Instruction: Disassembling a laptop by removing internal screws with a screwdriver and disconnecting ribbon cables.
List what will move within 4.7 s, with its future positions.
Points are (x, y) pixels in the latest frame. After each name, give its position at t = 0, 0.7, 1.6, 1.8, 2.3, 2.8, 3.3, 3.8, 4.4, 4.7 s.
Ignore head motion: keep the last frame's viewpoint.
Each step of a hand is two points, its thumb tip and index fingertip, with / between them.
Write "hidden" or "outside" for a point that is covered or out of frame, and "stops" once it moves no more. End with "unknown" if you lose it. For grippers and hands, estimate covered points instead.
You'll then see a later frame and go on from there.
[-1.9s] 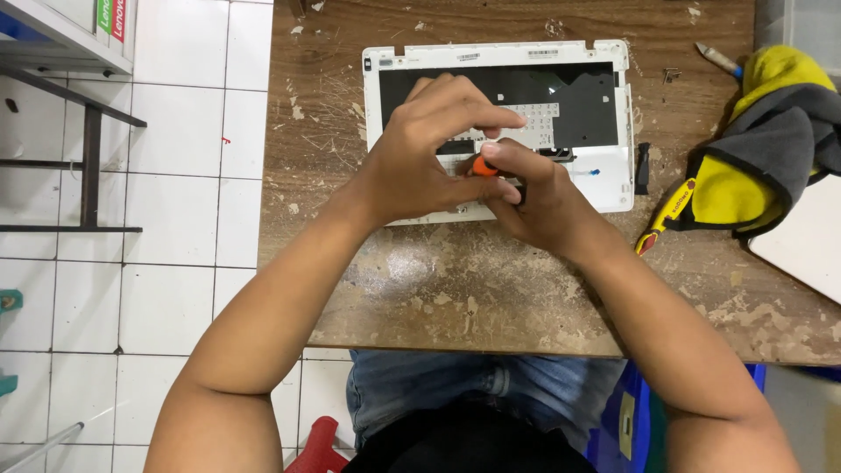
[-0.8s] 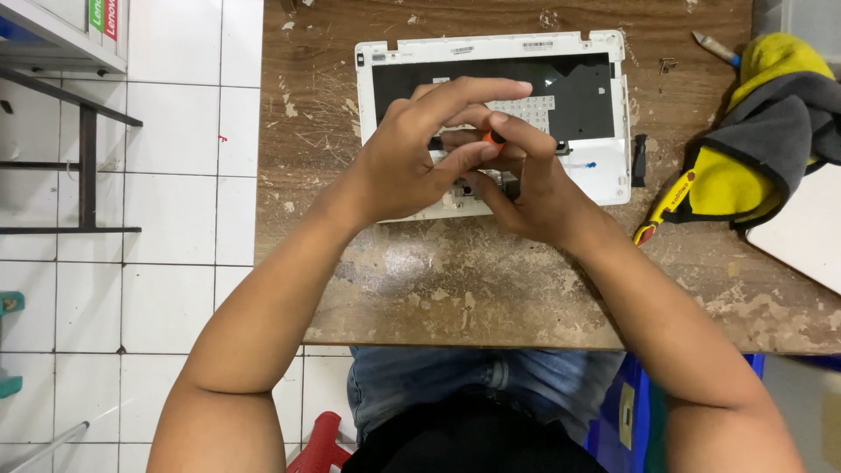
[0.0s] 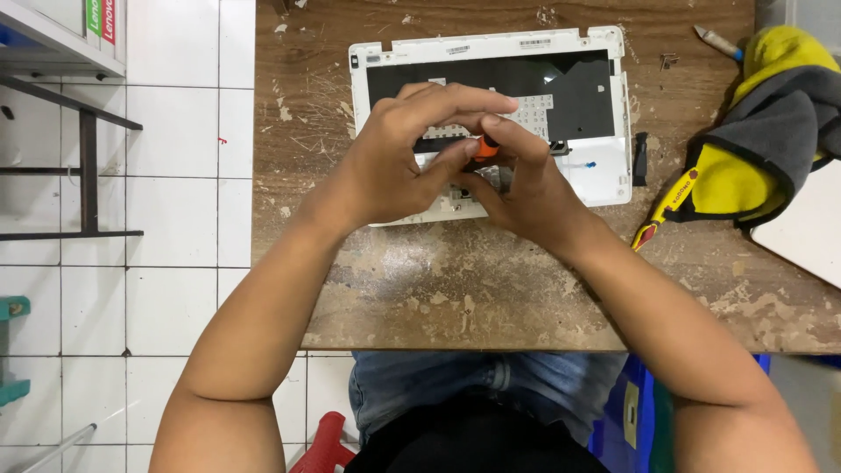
orange and black screwdriver: (484, 150) (484, 160) (471, 161) (472, 162) (463, 182) (539, 163) (569, 142) (608, 108) (662, 77) (655, 78)
left hand: (476, 148)/(508, 109) (489, 164)/(494, 149) (490, 172)/(488, 155) (490, 172)/(485, 164) (493, 198)/(494, 178) (477, 162)/(494, 138) (457, 190)/(470, 164) (462, 185)/(473, 161) (469, 166)/(484, 153) (470, 162)/(486, 148)
right hand: (452, 171)/(486, 131) (464, 184)/(475, 156) (482, 182)/(472, 156) (470, 183)/(471, 154) (464, 194)/(468, 184) (505, 185)/(578, 150) (527, 163)/(609, 116) (554, 138)/(645, 69) (615, 109)/(685, 34) (612, 113)/(675, 38)

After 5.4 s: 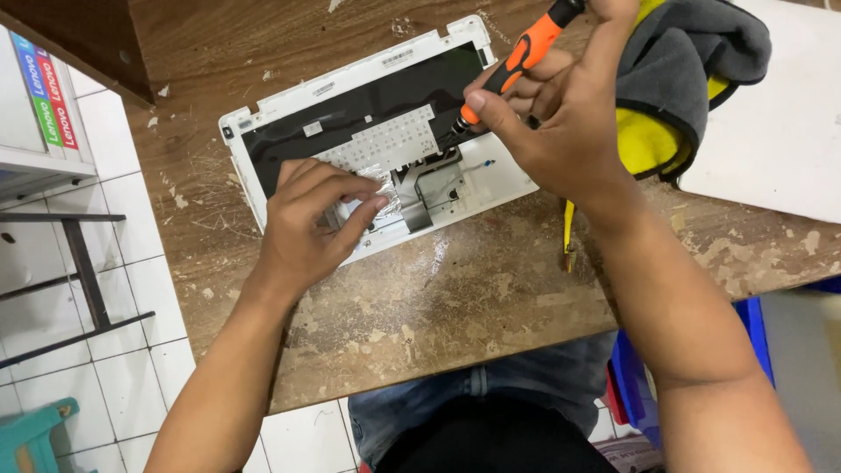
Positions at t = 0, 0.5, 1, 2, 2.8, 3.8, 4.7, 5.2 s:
orange and black screwdriver: (515, 63) (452, 114) (441, 124) (444, 127) (443, 123) (449, 125) (451, 124) (454, 119)
left hand: (389, 204)/(379, 193) (405, 217)/(392, 194) (407, 213)/(397, 202) (399, 204)/(390, 204) (393, 205)/(384, 209) (386, 190)/(386, 197) (391, 195)/(386, 190) (386, 187)/(383, 177)
right hand: (470, 94)/outside (421, 142)/(472, 57) (413, 155)/(456, 71) (413, 156)/(464, 72) (415, 150)/(467, 75) (423, 140)/(486, 65) (426, 146)/(492, 62) (426, 143)/(497, 56)

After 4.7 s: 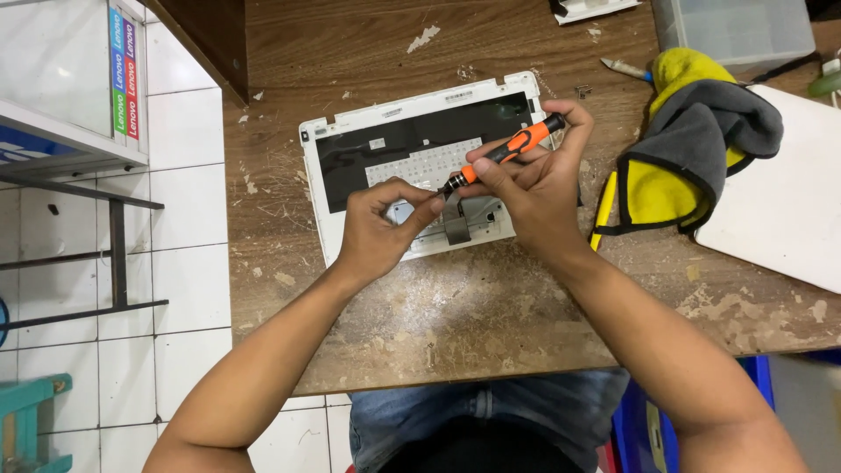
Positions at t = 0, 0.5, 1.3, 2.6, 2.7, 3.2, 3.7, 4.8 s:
orange and black screwdriver: (506, 151) (509, 147) (509, 151) (507, 152) (507, 153) (504, 155) (505, 153) (536, 120)
left hand: (443, 204)/(439, 199) (441, 196)/(440, 188) (438, 200)/(439, 192) (435, 202)/(435, 198) (435, 202)/(435, 198) (432, 198)/(433, 195) (434, 201)/(434, 197) (463, 167)/(458, 170)
right hand: (482, 166)/(547, 106) (482, 163)/(552, 102) (481, 164)/(553, 106) (480, 162)/(537, 121) (480, 161)/(536, 119) (476, 166)/(531, 125) (475, 165)/(529, 123) (508, 128)/(563, 88)

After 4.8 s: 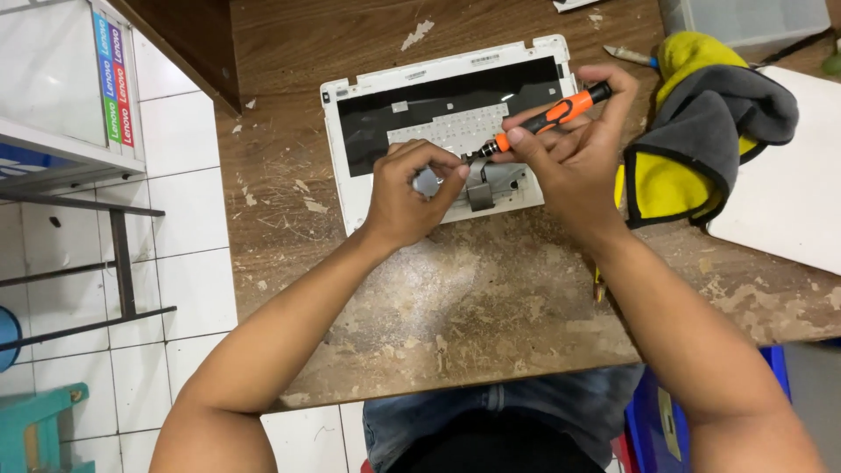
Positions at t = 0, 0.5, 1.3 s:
left hand: (468, 170)/(463, 174) (439, 163)/(459, 170) (458, 230)/(467, 219)
right hand: (513, 131)/(570, 87) (505, 136)/(566, 81) (522, 135)/(606, 78)

